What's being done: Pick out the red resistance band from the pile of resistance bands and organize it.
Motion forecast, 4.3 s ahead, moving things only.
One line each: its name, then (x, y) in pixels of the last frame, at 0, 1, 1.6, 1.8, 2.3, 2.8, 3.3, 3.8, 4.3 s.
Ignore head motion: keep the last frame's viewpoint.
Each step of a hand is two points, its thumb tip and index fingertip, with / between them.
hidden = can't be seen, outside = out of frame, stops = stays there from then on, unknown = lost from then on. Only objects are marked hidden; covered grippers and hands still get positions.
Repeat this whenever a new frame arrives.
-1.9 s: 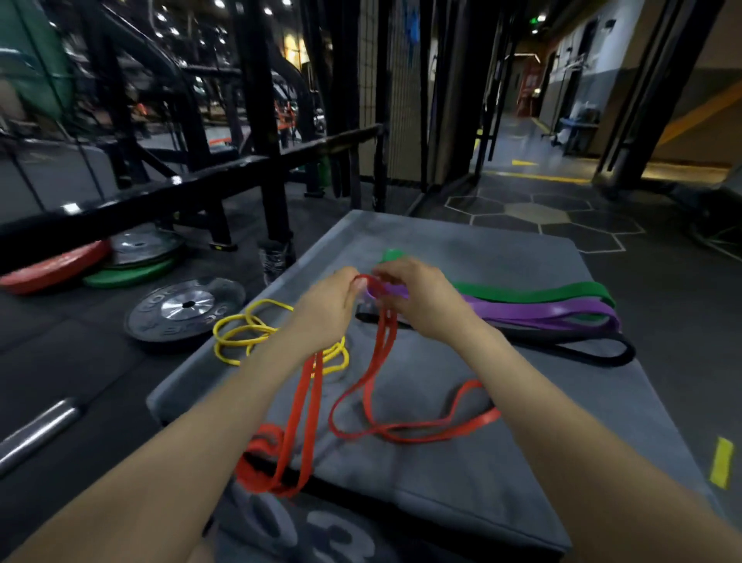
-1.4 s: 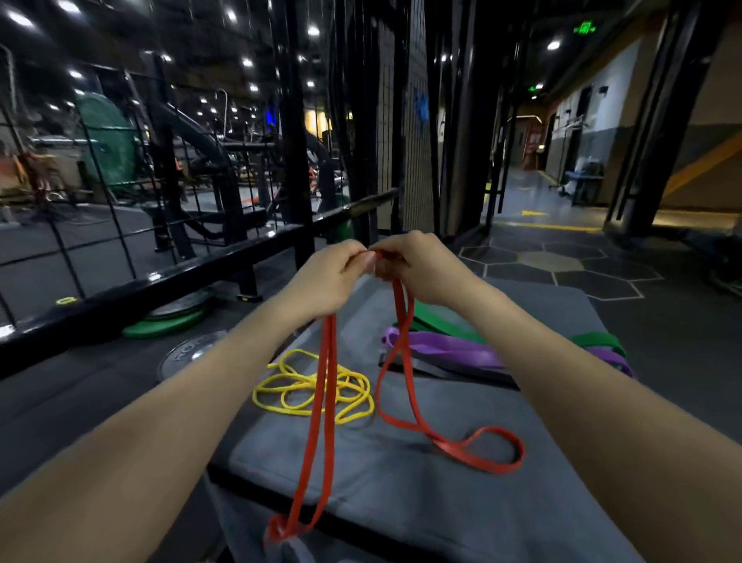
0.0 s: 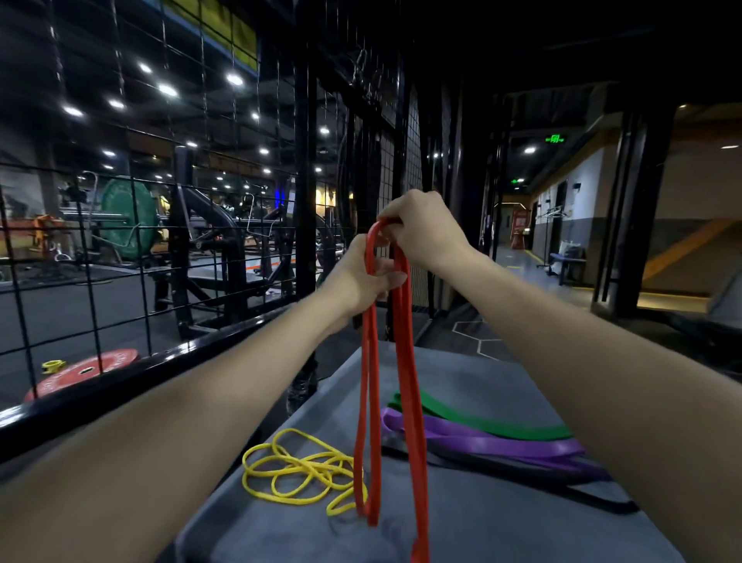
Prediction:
red resistance band: (397, 319) (435, 392) (439, 410) (449, 417) (485, 494) (486, 498) (477, 493) (479, 495) (483, 498)
left hand: (404, 277)/(390, 242) (418, 415)/(438, 417) (416, 413)/(390, 411) (419, 412)/(398, 405) (476, 493)/(467, 473) (453, 491)/(462, 481) (456, 483)/(459, 482) (456, 489)/(461, 474) (456, 487)/(465, 477)
right hand: (391, 219)/(377, 221) (548, 285)/(528, 277) (593, 435)/(584, 428) (579, 454)/(574, 447) (667, 540)/(649, 527) (670, 544)/(655, 520) (496, 517)/(490, 488) (500, 500)/(497, 488) (499, 527)/(504, 515)

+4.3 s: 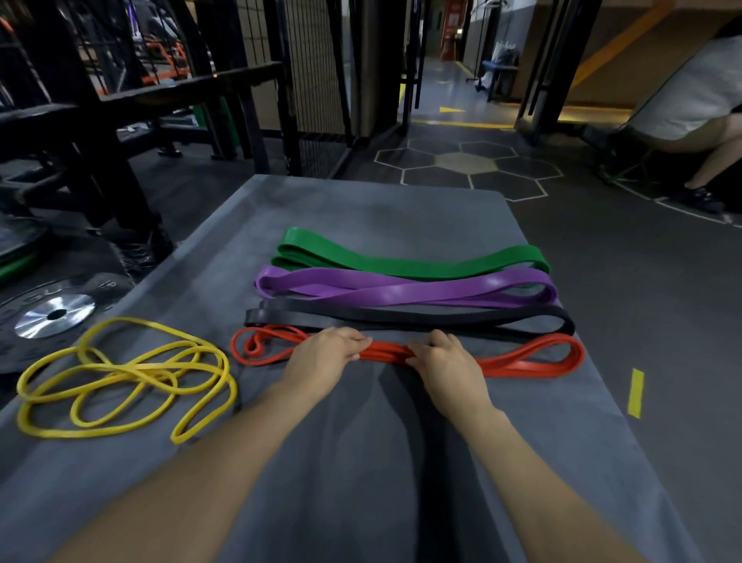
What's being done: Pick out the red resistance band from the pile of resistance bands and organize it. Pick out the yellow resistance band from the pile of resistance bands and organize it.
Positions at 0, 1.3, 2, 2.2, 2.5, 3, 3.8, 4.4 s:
yellow resistance band: (133, 374) (133, 374) (133, 374) (109, 383) (84, 398) (54, 425) outside outside
left hand: (360, 350)/(372, 336) (262, 364)/(277, 344) (160, 418)/(155, 380) (133, 429)/(122, 386) (67, 460)/(76, 453) (93, 500)/(86, 460) outside unknown
right hand: (412, 383)/(417, 370) (339, 353)/(331, 327) (200, 408)/(209, 366) (167, 419)/(179, 387) (172, 439)/(144, 419) (122, 455)/(116, 448) (44, 406)/outside unknown

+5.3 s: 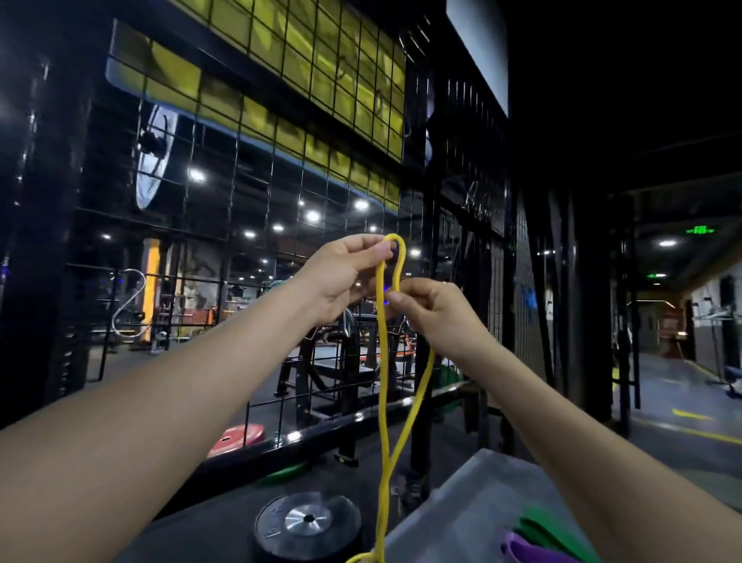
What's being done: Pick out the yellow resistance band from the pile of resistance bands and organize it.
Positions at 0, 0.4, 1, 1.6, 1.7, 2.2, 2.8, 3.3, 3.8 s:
yellow resistance band: (388, 447) (375, 453) (400, 386) (457, 417) (458, 414) (439, 525) (405, 388) (415, 400) (436, 426)
left hand: (391, 248)/(398, 246) (375, 232)/(382, 231) (318, 218)/(322, 220) (273, 283)/(280, 285) (272, 303)/(279, 306) (412, 435)/(414, 439) (339, 348)/(348, 361) (330, 363)/(340, 379) (324, 378)/(334, 391)
right hand: (390, 292)/(384, 308) (382, 322)/(379, 324) (376, 344)/(373, 359) (464, 422)/(461, 440) (463, 414)/(460, 434) (404, 432)/(418, 453) (440, 415)/(440, 433) (458, 428)/(468, 424) (483, 446)/(478, 463)

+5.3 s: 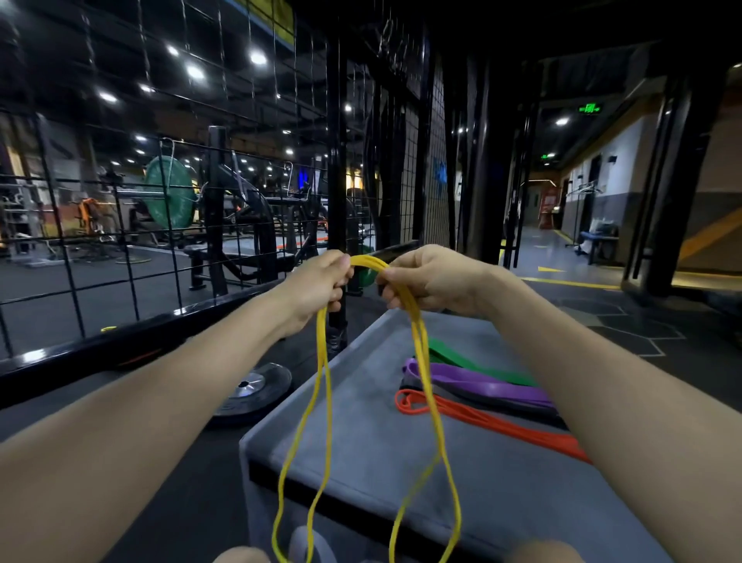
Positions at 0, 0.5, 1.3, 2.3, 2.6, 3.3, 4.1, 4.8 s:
yellow resistance band: (369, 265) (374, 278) (391, 359) (437, 412) (436, 410) (427, 414) (394, 347) (459, 457)
left hand: (347, 253)/(352, 274) (360, 271)/(363, 290) (385, 308)/(393, 303) (431, 310)/(443, 314) (427, 298)/(441, 308) (434, 284)/(443, 296) (357, 358)/(355, 364) (447, 462)/(449, 443)
right hand: (381, 274)/(376, 289) (379, 278)/(382, 288) (386, 279)/(377, 281) (443, 267)/(433, 264) (449, 280)/(438, 278) (434, 280)/(426, 283) (533, 319)/(527, 313) (606, 488)/(602, 486)

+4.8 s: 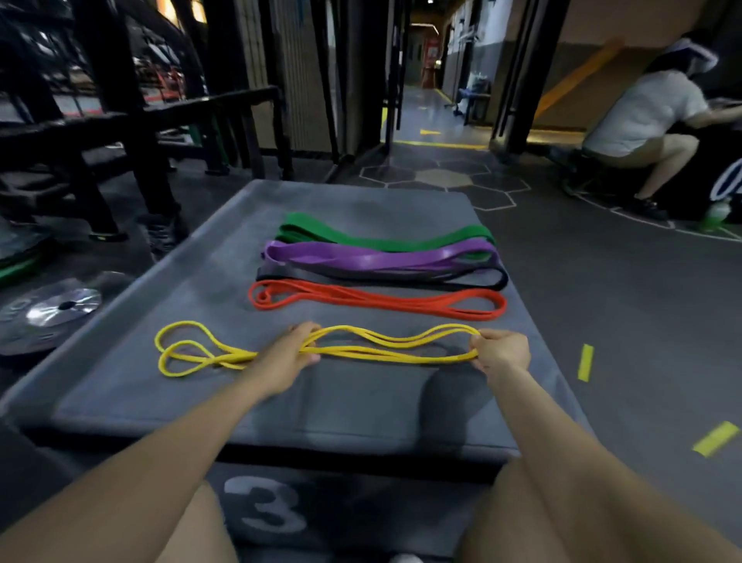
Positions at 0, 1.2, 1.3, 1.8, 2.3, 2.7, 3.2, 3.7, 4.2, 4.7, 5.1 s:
yellow resistance band: (330, 346) (310, 350) (307, 350) (285, 332) outside hidden hidden hidden hidden hidden hidden
left hand: (316, 355)/(318, 333) (290, 348)/(295, 339) (285, 349)/(286, 340) (259, 340)/(258, 344) outside unknown
right hand: (473, 341)/(470, 339) (331, 336)/(325, 336) (328, 335)/(322, 335) (307, 344)/(304, 344) outside/(1, 283) unknown

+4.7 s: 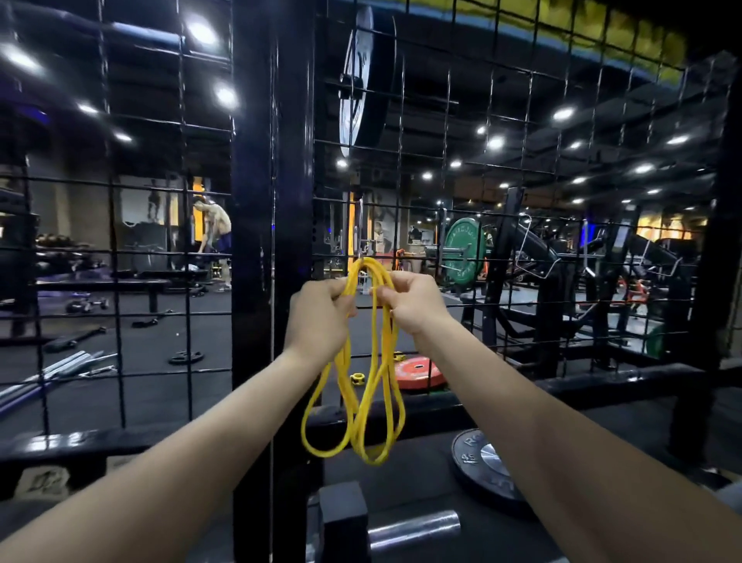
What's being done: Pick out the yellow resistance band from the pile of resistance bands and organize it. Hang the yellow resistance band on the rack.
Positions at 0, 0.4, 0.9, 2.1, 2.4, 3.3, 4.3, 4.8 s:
left hand: (344, 289)/(354, 286) (354, 296)/(357, 287) (454, 367)/(452, 330) outside outside outside outside outside
right hand: (373, 289)/(364, 289) (387, 288)/(371, 298) (475, 353)/(473, 323) outside outside outside outside outside

